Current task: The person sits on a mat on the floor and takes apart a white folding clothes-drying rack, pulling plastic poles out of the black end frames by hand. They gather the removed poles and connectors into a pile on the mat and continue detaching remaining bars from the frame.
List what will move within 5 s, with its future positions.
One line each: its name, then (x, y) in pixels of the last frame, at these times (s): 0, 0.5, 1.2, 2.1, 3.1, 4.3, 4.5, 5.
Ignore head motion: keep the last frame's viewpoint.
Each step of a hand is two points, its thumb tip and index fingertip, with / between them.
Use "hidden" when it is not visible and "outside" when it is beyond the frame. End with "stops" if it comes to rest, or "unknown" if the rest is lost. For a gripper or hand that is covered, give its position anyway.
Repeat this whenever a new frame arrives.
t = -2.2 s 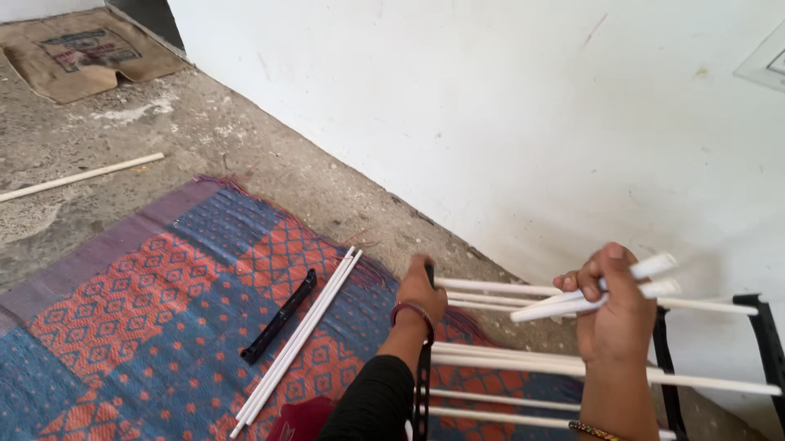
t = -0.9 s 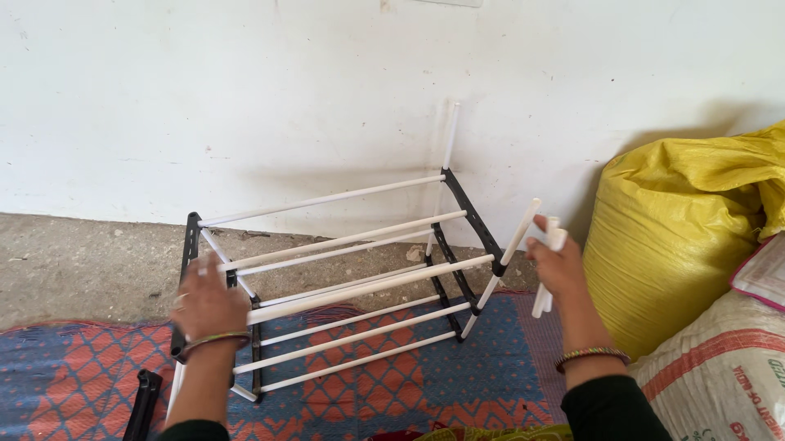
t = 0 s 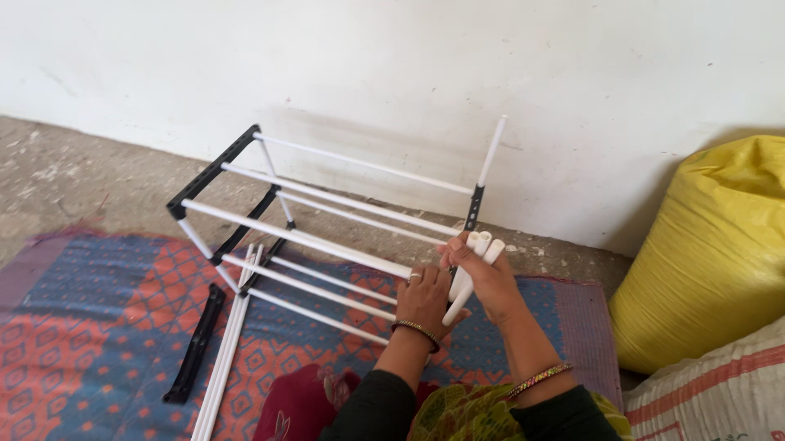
white rack with black end frames: (337, 233) (331, 222) (332, 235) (331, 227) (300, 273) (305, 266) stops
bunch of short white tubes: (473, 277) (467, 297) (467, 285) (582, 222) (501, 263) (550, 241) (548, 244) (536, 251)
left hand: (467, 318)/(443, 269) (440, 306)/(439, 290) (451, 316)/(443, 292) (455, 316)/(443, 296) (468, 286)/(449, 233) (488, 259)/(460, 252) (486, 257)/(461, 253) (479, 261)/(460, 254)
right hand: (456, 239)/(451, 249) (448, 264)/(458, 285) (452, 248)/(454, 263) (582, 181)/(585, 194) (461, 243)/(463, 237) (563, 208)/(569, 191) (565, 210)/(571, 197) (551, 217)/(555, 209)

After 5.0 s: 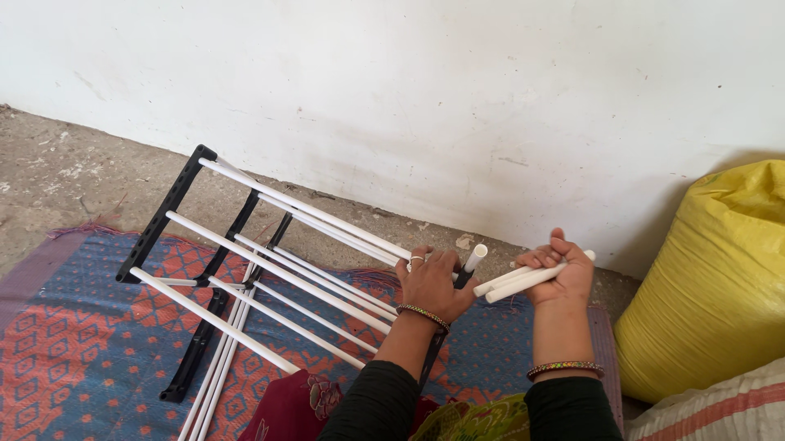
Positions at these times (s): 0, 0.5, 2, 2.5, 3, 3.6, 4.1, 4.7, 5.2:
white rack with black end frames: (298, 274) (296, 273) (294, 271) (295, 273) (300, 277) (343, 266) (357, 234) (390, 223) (390, 223)
bunch of short white tubes: (535, 276) (536, 275) (536, 273) (483, 282) (475, 280) (560, 265) (553, 256) (425, 265) (342, 289)
left hand: (472, 283)/(454, 273) (468, 281)/(455, 273) (465, 282)/(453, 273) (470, 287)/(454, 273) (472, 282)/(458, 242) (530, 328)/(516, 307) (494, 310)/(484, 246) (434, 312)/(435, 274) (352, 329)/(354, 329)
right hand: (553, 241)/(557, 233) (555, 239)/(560, 231) (554, 236)/(559, 228) (445, 267)/(454, 262) (443, 255)/(456, 264) (530, 228)/(537, 240) (530, 225)/(539, 233) (415, 241)/(418, 235) (392, 206)/(374, 200)

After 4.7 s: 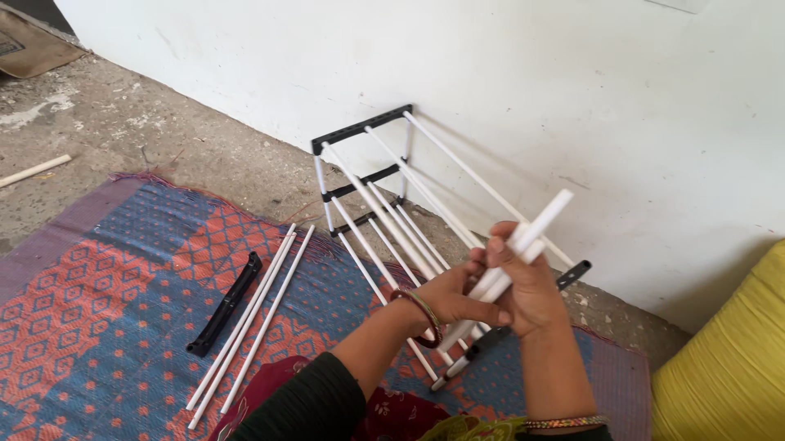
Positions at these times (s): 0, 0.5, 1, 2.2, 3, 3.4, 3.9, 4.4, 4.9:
bunch of short white tubes: (500, 272) (412, 281) (402, 288) (375, 222) (230, 312) (248, 347) (287, 337) (288, 342) (281, 358)
long white pole: (240, 316) (240, 316) (240, 316) (240, 316) (240, 316) (240, 316) (240, 316) (240, 316) (244, 276)
long white pole: (243, 331) (243, 331) (243, 331) (243, 331) (243, 331) (243, 331) (243, 331) (277, 289) (264, 286)
left hand: (506, 320)/(502, 283) (416, 322)/(414, 323) (413, 306)/(409, 314) (392, 211)/(393, 213) (248, 318)/(245, 318) (250, 369)/(235, 360) (278, 356)/(263, 347) (228, 407)/(226, 407) (206, 399)/(200, 394)
right hand: (497, 245)/(497, 240) (478, 207)/(458, 199) (442, 234)/(426, 225) (421, 238)/(401, 228) (339, 301)/(332, 302) (279, 329)/(280, 329) (282, 332)/(281, 341) (274, 334)/(277, 338) (267, 347)/(270, 354)

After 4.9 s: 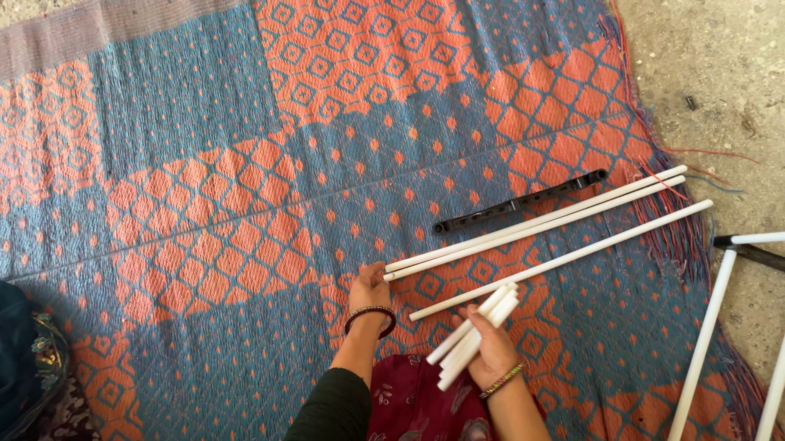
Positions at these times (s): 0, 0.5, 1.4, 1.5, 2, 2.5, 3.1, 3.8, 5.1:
bunch of short white tubes: (475, 334) (451, 322) (473, 318) (474, 318) (473, 316) (472, 319) (472, 318) (478, 314) (477, 308)
long white pole: (561, 258) (561, 258) (533, 236) (532, 235) (540, 233) (539, 242) (533, 243) (537, 234) (542, 225)
left hand: (381, 282)/(380, 265) (384, 282)/(384, 265) (398, 292)/(394, 283) (395, 291)/(387, 281) (393, 277)/(385, 267) (395, 279)/(392, 274) (397, 282)/(393, 275) (390, 294)/(387, 281) (385, 266)/(391, 256)
right hand: (472, 309)/(466, 307) (443, 303)/(442, 302) (468, 298)/(465, 295) (469, 296)/(467, 293) (468, 296)/(465, 292) (468, 298)/(466, 293) (468, 296)/(466, 292) (473, 294)/(470, 290) (473, 287)/(469, 283)

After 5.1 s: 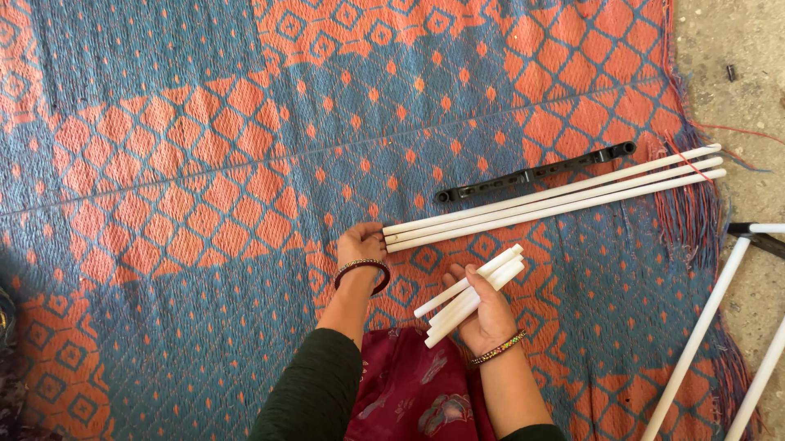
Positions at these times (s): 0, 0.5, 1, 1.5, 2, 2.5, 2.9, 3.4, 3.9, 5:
bunch of short white tubes: (472, 294) (471, 294) (468, 291) (479, 277) (471, 255) (467, 246) stops
left hand: (373, 238)/(381, 227) (381, 242)/(384, 234) (383, 241)/(383, 233) (422, 276)/(419, 273) (414, 265)/(413, 258) (402, 250)/(405, 249) (386, 247)/(406, 249) (394, 242)/(414, 247) (401, 237)/(415, 244) (406, 238)/(422, 243)
right hand: (471, 272)/(465, 266) (473, 270)/(468, 263) (472, 267)/(468, 262) (483, 261)/(479, 254) (480, 267)/(480, 256) stops

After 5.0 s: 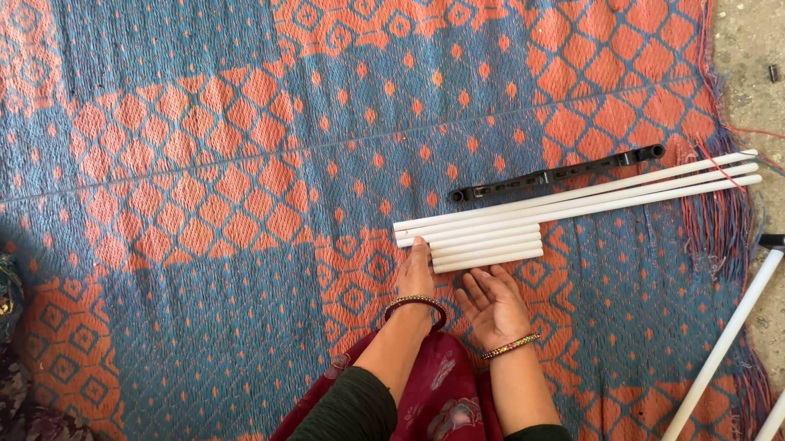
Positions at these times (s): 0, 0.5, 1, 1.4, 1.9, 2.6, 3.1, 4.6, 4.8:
white rack with black end frames: (748, 341) (748, 341) (748, 341) (748, 341) (748, 341) (748, 341) outside outside outside
bunch of short white tubes: (486, 247) (489, 249) outside stops
left hand: (418, 240)/(433, 246) (415, 238)/(432, 242) (410, 260)/(414, 253) (487, 356)/(481, 311) unknown
right hand: (486, 275)/(492, 264) (489, 277)/(495, 266) (539, 334)/(545, 310) outside unknown

